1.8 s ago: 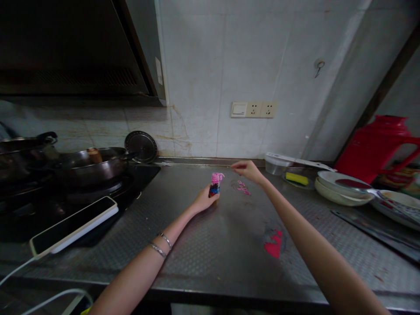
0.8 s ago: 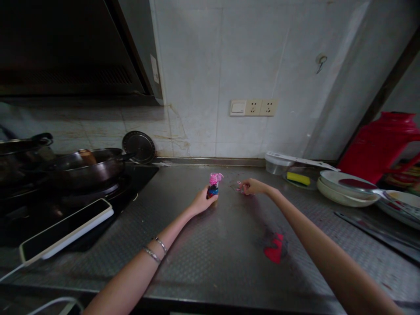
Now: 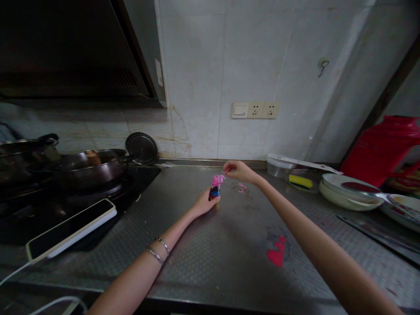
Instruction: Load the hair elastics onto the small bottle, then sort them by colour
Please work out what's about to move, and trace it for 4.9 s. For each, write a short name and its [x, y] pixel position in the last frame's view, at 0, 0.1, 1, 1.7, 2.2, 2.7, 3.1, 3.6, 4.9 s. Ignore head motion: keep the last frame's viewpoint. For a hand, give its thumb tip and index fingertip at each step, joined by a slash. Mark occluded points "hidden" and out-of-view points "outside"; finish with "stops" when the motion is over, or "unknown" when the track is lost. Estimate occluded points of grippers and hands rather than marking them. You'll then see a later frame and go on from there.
bunch of pink hair elastics: [242, 188] [242, 188] [241, 184] [240, 189] [241, 187] [240, 185] [221, 171] [218, 175] hidden
right hand: [227, 175]/[224, 172] [222, 174]/[217, 172] [242, 188]/[237, 185] [245, 188]/[240, 187] [241, 192]/[238, 188] [242, 189]/[237, 187] [223, 172]/[218, 170] [218, 172]/[218, 177] [237, 171]/[234, 170]

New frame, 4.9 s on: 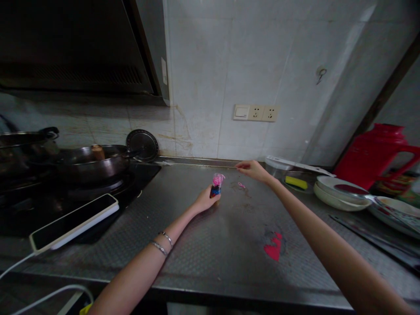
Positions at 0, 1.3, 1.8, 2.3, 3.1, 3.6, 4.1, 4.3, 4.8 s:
bunch of pink hair elastics: [241, 186] [237, 177] [218, 175] [218, 172] hidden hidden hidden hidden hidden
right hand: [237, 170]/[235, 170] [237, 176]/[237, 178] [221, 175]/[218, 176] [219, 171]/[217, 172] [222, 178]/[222, 174] [221, 177]/[221, 172] [224, 175]/[220, 167] [223, 176]/[218, 170] [221, 178]/[215, 171]

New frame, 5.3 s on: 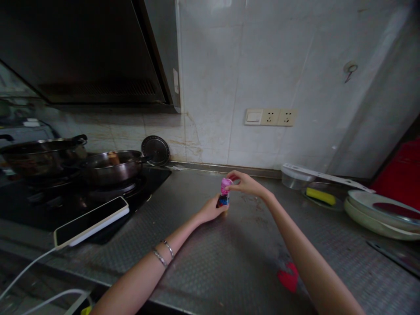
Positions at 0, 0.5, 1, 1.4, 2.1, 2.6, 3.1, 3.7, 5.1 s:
right hand: [227, 188]/[226, 179] [235, 171]/[228, 168] [233, 171]/[225, 171] [232, 172]/[224, 170] [234, 170]/[226, 169] [232, 169]/[225, 169] [232, 169]/[224, 170] [234, 168]/[224, 171] [225, 188]/[222, 174]

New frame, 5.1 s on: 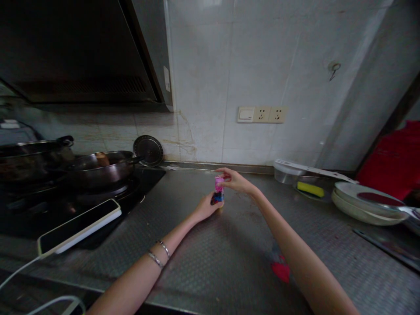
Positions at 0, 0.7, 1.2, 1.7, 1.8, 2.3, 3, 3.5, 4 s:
small clear bottle of coloured hair elastics: [219, 196] [219, 196] [217, 194] [264, 187] [279, 188] [305, 201] [295, 194] [220, 193] [216, 197]
pink bottle cap: [219, 180] [219, 181] [218, 181] [268, 174] [283, 176] [310, 186] [303, 180] [221, 178] [217, 181]
right hand: [219, 185]/[215, 172] [216, 189]/[215, 172] [215, 197]/[218, 187] [261, 186]/[265, 180] [275, 187]/[279, 181] [301, 198]/[305, 192] [290, 192]/[295, 185] [219, 195]/[222, 188] [213, 184]/[221, 184]

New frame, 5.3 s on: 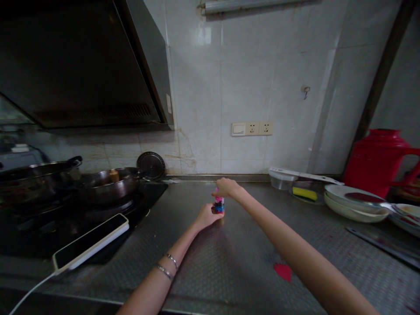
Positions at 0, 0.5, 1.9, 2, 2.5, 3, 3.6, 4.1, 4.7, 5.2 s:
pink bottle cap: [217, 192] [218, 192] [236, 199] [238, 205] [235, 207] stops
right hand: [214, 197]/[217, 191] [214, 196]/[219, 189] [236, 202]/[231, 191] [237, 209]/[233, 197] [226, 204]/[225, 199] [218, 203]/[216, 205] [217, 187]/[214, 187] [216, 188]/[212, 190] [204, 188]/[208, 194] [201, 190]/[206, 199]

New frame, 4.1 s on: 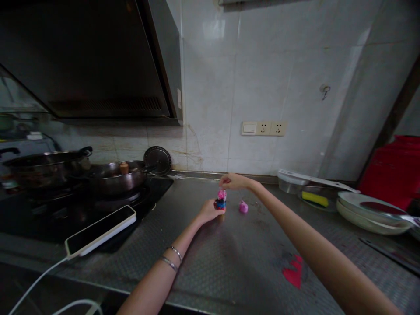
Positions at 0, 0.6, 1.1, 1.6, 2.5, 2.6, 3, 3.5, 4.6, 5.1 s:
right hand: [225, 187]/[220, 188] [213, 186]/[216, 193] [210, 188]/[214, 197] [218, 180]/[218, 188] unknown

